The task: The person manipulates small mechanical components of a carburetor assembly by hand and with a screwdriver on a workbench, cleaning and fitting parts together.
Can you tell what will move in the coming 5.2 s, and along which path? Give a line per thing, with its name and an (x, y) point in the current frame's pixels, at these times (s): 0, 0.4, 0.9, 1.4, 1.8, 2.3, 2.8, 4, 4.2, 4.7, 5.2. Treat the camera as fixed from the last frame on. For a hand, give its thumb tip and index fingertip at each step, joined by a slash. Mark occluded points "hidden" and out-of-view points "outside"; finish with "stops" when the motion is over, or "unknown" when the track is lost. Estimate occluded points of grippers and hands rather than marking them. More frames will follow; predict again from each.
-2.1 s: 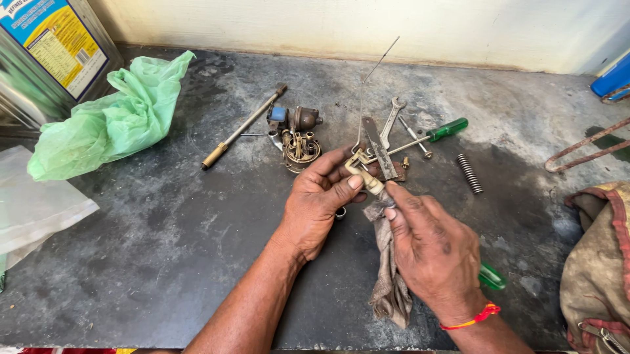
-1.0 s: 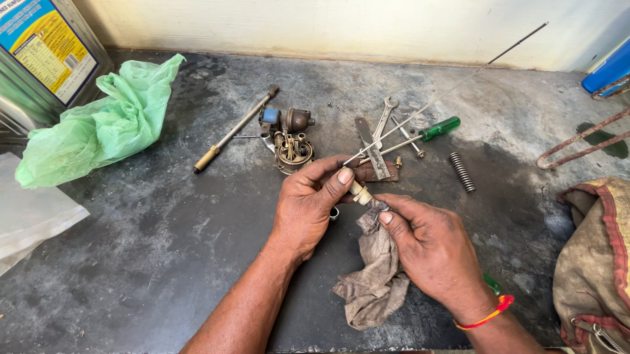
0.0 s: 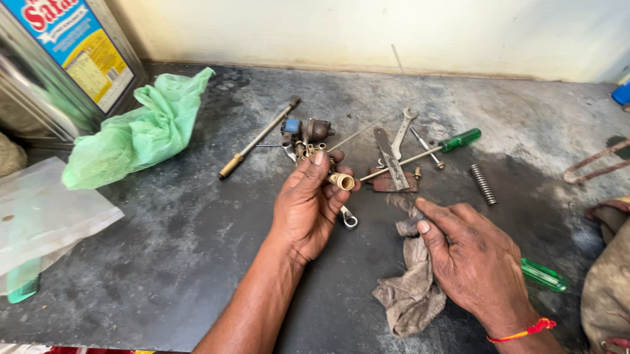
cream plastic valve with long bent wire rod: (340, 180) (337, 182) (351, 188) (341, 180) (357, 193) (384, 217) (378, 220) (359, 202) (350, 195) (395, 229) (383, 219)
dirty grey-brown rag: (411, 280) (411, 283) (411, 277) (411, 276) (411, 273) (408, 275) (406, 283) (420, 235) (474, 208) (445, 221) (433, 235)
green-handled screwdriver with yellow shaft: (502, 256) (497, 249) (495, 246) (498, 247) (499, 248) (486, 245) (485, 248) (480, 239) (571, 220) (489, 242) (533, 240)
left hand: (318, 155)/(337, 158) (319, 155)/(341, 157) (330, 160)/(345, 160) (317, 157)/(334, 147) (342, 164)/(357, 162) (382, 192)/(390, 182) (380, 191)/(387, 189) (366, 173)/(366, 166) (352, 164)/(353, 157) (393, 196)/(396, 187) (379, 187)/(383, 185)
right hand: (421, 224)/(422, 203) (420, 233)/(423, 210) (414, 230)/(423, 205) (419, 227)/(428, 206) (421, 226)/(430, 205) (414, 225)/(425, 196) (413, 223)/(422, 198) (445, 218)/(456, 214) (545, 190)/(558, 194) (455, 224)/(469, 193) (490, 209)/(497, 193)

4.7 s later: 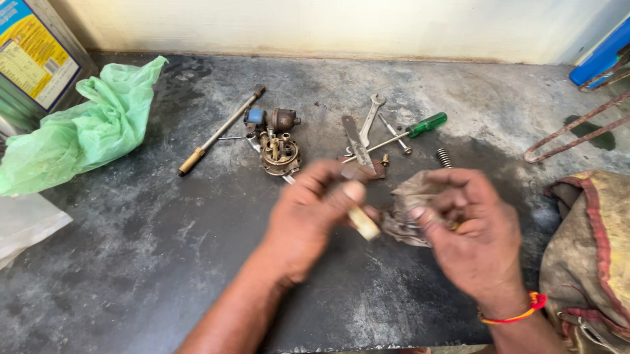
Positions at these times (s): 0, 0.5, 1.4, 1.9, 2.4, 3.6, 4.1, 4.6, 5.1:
cream plastic valve with long bent wire rod: (361, 220) (352, 210) (334, 183) (323, 175) (345, 188) (333, 182) (311, 169) (298, 161) (296, 159)
dirty grey-brown rag: (413, 208) (401, 223) (390, 215) (380, 218) (366, 223) (364, 214) (358, 210) (354, 234) (348, 236)
green-handled screwdriver with yellow shaft: (456, 227) (496, 223) (467, 267) (447, 245) (421, 216) (400, 225) (404, 226) (454, 201) (418, 237)
left hand: (357, 187)/(362, 177) (346, 178)/(350, 176) (315, 154)/(322, 152) (301, 147)/(312, 151) (322, 161)/(328, 162) (356, 197)/(335, 158) (332, 179)/(310, 145) (320, 170)/(297, 138) (315, 169)/(294, 134)
right hand: (424, 211)/(436, 179) (455, 194)/(462, 178) (433, 272)/(432, 257) unknown

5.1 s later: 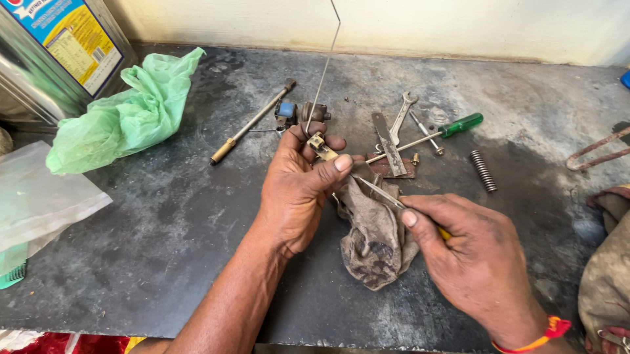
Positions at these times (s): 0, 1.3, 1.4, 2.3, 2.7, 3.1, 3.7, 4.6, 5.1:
cream plastic valve with long bent wire rod: (325, 150) (354, 170) (355, 171) (350, 167) (345, 166) (341, 164) (340, 167) (309, 141) (295, 135)
dirty grey-brown rag: (374, 231) (374, 238) (377, 239) (374, 240) (368, 236) (372, 237) (374, 239) (361, 233) (360, 232)
green-handled screwdriver with yellow shaft: (448, 237) (425, 229) (430, 220) (417, 227) (403, 234) (412, 217) (408, 227) (389, 229) (393, 221)
left hand: (345, 161)/(324, 126) (360, 171)/(353, 146) (360, 171)/(353, 146) (355, 167)/(350, 148) (350, 163)/(346, 146) (346, 163)/(343, 146) (349, 169)/(344, 141) (312, 145)/(315, 130) (299, 136)/(294, 123)
right hand: (407, 214)/(403, 197) (401, 221)/(407, 206) (404, 212)/(408, 197) (397, 217)/(394, 209) (385, 237)/(386, 208) (402, 220)/(401, 200) (398, 224)/(388, 203) (380, 240)/(373, 204) (382, 235)/(383, 196)

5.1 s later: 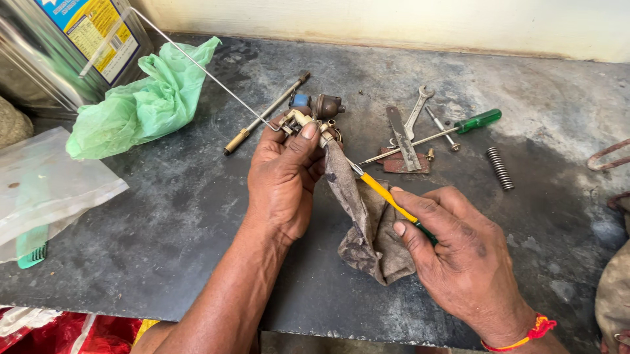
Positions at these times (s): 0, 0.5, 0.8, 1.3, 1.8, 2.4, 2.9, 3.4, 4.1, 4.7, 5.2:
cream plastic valve with long bent wire rod: (308, 125) (320, 128) (324, 131) (324, 132) (321, 131) (312, 129) (308, 128) (306, 127) (301, 125) stops
dirty grey-brown rag: (371, 224) (370, 224) (372, 224) (369, 225) (372, 224) (370, 224) (368, 222) (367, 223) (366, 223) (364, 221) (360, 218)
green-handled screwdriver with yellow shaft: (406, 213) (397, 220) (405, 217) (401, 227) (404, 215) (400, 214) (396, 212) (391, 219) (389, 212) (388, 212) (382, 219)
left hand: (312, 125)/(307, 113) (326, 131)/(324, 111) (327, 134)/(331, 111) (325, 136)/(331, 121) (319, 134)/(329, 115) (311, 132)/(323, 112) (307, 132)/(322, 113) (302, 133)/(322, 114) (297, 130)/(315, 114) stops
right hand: (394, 227)/(396, 188) (392, 231)/(383, 202) (396, 237)/(394, 194) (396, 243)/(384, 206) (405, 229)/(397, 200) (402, 231)/(398, 205) (394, 236)/(396, 204) (391, 248)/(397, 213) (399, 240)/(405, 209) (394, 239)/(399, 210) (388, 245)/(391, 211)

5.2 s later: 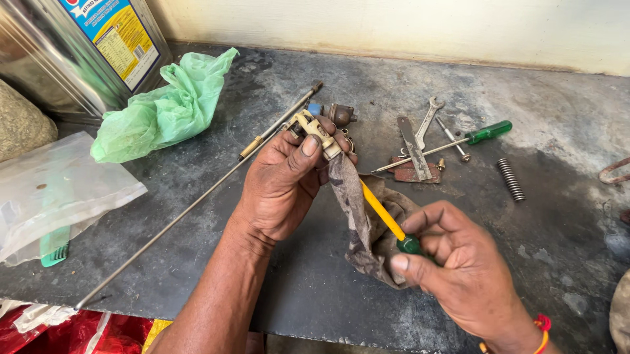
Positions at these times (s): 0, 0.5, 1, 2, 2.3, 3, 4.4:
cream plastic valve with long bent wire rod: (315, 133) (316, 133) (318, 132) (343, 148) (281, 117) (301, 142) (302, 143)
dirty grey-brown rag: (374, 228) (374, 226) (374, 224) (390, 237) (391, 237) (399, 227) (389, 237)
green-handled screwdriver with yellow shaft: (395, 229) (399, 226) (400, 233) (424, 266) hidden hidden hidden
left hand: (311, 140)/(331, 128) (313, 141)/(331, 129) (315, 140)/(335, 128) (345, 160)/(357, 148) (282, 122)/(297, 116) (287, 125)/(301, 126) (289, 130)/(299, 134)
right hand: (400, 255)/(404, 221) (409, 246)/(406, 217) (410, 249)/(399, 218) (412, 235)/(396, 194) (397, 245)/(383, 211) (420, 223)/(409, 198) (379, 267)/(375, 237)

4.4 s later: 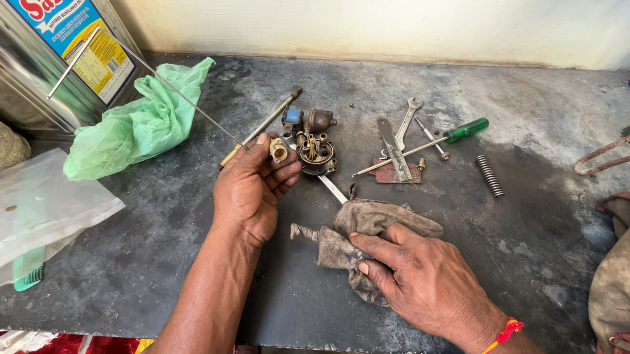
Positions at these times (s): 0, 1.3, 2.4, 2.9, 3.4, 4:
cream plastic valve with long bent wire rod: (278, 149) (281, 151) (376, 245) (396, 226) (413, 220) (393, 230)
dirty grey-brown rag: (366, 238) (493, 170) (497, 188) stops
green-handled screwdriver with yellow shaft: hidden (515, 230) (491, 224) stops
left hand: (264, 138)/(274, 141) (267, 136)/(275, 137) (385, 219)/(391, 177) (348, 181)/(333, 156) (330, 174)/(287, 108) (333, 175)/(291, 112)
right hand: (360, 269)/(356, 239) (501, 171)/(510, 161) (400, 222)/(377, 215) (420, 209)/(408, 200) (439, 201)/(426, 190) (412, 211)/(402, 201)

